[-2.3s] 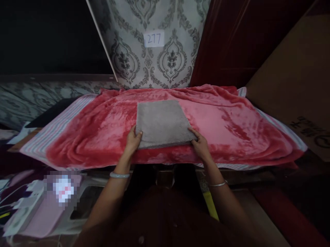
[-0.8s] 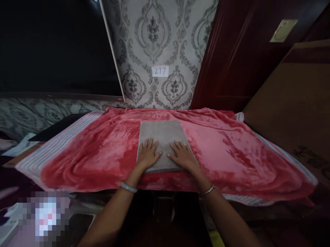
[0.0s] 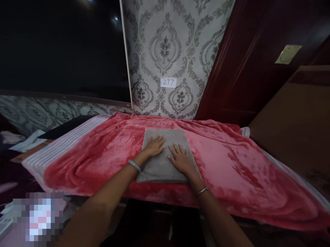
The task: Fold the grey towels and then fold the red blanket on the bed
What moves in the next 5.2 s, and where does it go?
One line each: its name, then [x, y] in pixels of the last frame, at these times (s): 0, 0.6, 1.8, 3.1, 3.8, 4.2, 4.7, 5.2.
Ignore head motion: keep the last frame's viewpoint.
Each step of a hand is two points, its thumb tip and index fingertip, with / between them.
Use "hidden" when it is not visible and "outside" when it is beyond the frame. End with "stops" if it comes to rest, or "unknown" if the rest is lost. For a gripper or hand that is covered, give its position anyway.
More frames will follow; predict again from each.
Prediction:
left hand: [164, 147]/[165, 140] [157, 144]/[159, 137] [180, 142]/[182, 138] [159, 140]/[160, 135] [181, 139]/[184, 136] [183, 142]/[185, 138] [179, 144]/[180, 139] [157, 152]/[159, 145]

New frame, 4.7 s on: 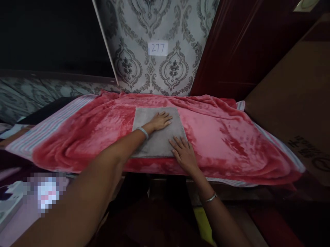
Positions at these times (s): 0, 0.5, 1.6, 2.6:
left hand: [170, 122]/[172, 117] [147, 131]/[150, 124] [137, 151]/[136, 148] [142, 148]/[141, 149]
right hand: [173, 149]/[169, 140] [149, 150]/[146, 140] [186, 149]/[191, 138] [184, 146]/[186, 138]

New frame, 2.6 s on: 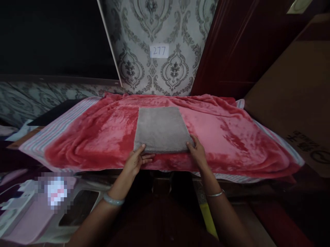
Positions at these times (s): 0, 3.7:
grey towel: [161, 129] [158, 136]
left hand: [147, 145]/[146, 146] [139, 125]/[142, 125]
right hand: [187, 142]/[188, 135] [181, 121]/[178, 123]

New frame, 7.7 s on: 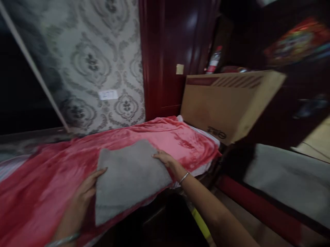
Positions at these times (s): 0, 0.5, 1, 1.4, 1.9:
grey towel: [130, 178] [193, 158] outside [328, 180] outside
right hand: [151, 158]/[151, 154] [233, 146]/[226, 140] outside outside outside

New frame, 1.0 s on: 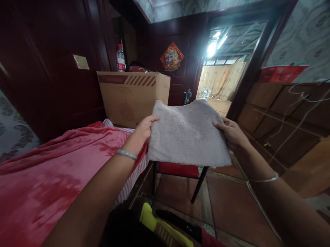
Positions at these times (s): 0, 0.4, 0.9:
grey towel: [189, 134] [192, 145] [195, 145]
left hand: [160, 119]/[162, 117] [168, 128]/[169, 126] [173, 126]/[172, 126]
right hand: [211, 124]/[207, 120] [214, 136]/[211, 133] [217, 135]/[217, 133]

